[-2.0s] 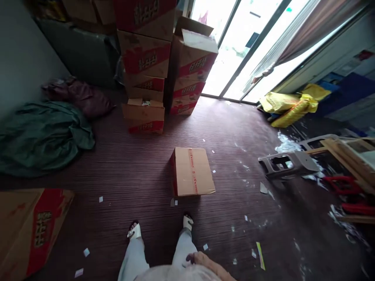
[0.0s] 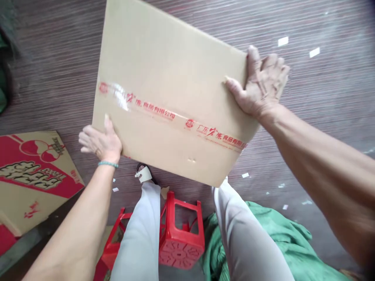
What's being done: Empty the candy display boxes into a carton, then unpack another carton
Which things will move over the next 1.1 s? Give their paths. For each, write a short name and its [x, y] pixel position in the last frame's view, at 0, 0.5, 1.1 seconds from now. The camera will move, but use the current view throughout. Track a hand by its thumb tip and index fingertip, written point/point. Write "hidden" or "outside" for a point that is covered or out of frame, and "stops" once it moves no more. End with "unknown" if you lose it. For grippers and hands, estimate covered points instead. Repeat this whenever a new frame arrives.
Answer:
brown carton sealed with red-printed tape: [173, 98] [138, 160] [150, 158]
left hand: [107, 117]/[92, 128] [90, 200]/[89, 206] [89, 199]/[89, 204]
right hand: [229, 80]/[258, 49] [139, 140]/[141, 110] [140, 140]/[142, 110]

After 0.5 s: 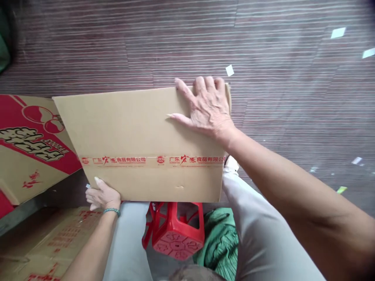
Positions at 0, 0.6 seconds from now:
brown carton sealed with red-printed tape: [149, 146] [162, 146]

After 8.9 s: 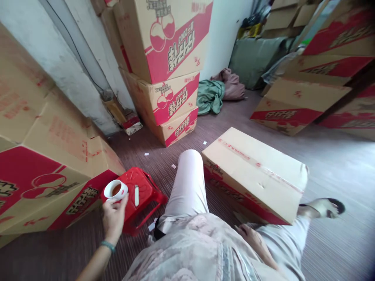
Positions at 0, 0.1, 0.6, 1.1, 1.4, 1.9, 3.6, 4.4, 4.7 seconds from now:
small pale box cutter: [137, 195] [137, 195] [137, 195] [137, 195] [137, 195] [137, 189] [330, 178] [348, 195] [338, 200]
left hand: [130, 197]/[123, 203] [147, 200]/[140, 202] [178, 204]/[175, 206] [171, 219]/[163, 219] [148, 191]/[141, 192] [143, 195]/[139, 194] unknown
right hand: [235, 227]/[240, 234] [235, 227]/[240, 233] [238, 227]/[241, 232] [237, 226]/[239, 232] [236, 225]/[238, 231] [237, 225]/[240, 232] [317, 187]/[312, 197] [329, 198]/[318, 200] [319, 198]/[316, 203]

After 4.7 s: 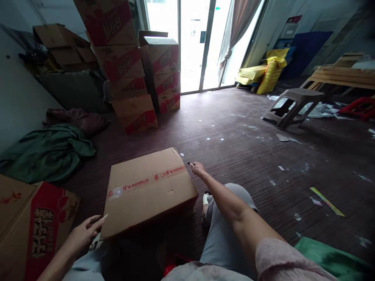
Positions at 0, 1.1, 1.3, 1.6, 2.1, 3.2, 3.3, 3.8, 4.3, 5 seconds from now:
small pale box cutter: [191, 165] [183, 164] [189, 174] [173, 158] hidden hidden hidden hidden [107, 195] [104, 195]
right hand: [189, 164]/[191, 169] [184, 166]/[191, 168] [190, 176]/[197, 176] [175, 158]/[179, 161] [104, 193]/[108, 195] [104, 193]/[108, 196] [104, 197]/[108, 198] [106, 186]/[110, 187] [124, 187]/[125, 187] [119, 191]/[124, 189]

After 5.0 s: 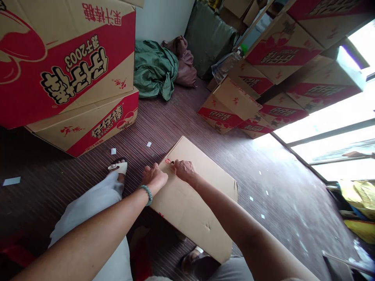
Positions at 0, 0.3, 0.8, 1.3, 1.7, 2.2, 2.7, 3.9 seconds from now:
small pale box cutter: [173, 165] [181, 171] [190, 182] [209, 197] [213, 200] [202, 189] [211, 197] [238, 218]
left hand: [161, 176]/[157, 170] [161, 176]/[157, 170] [175, 172]/[159, 160] [184, 180]/[159, 157] stops
right hand: [175, 166]/[177, 167] [185, 174]/[185, 173] [194, 183]/[194, 184] [214, 200]/[212, 199] [220, 207]/[217, 205] [206, 192]/[204, 193] [218, 202]/[216, 202] [245, 224]/[239, 221]

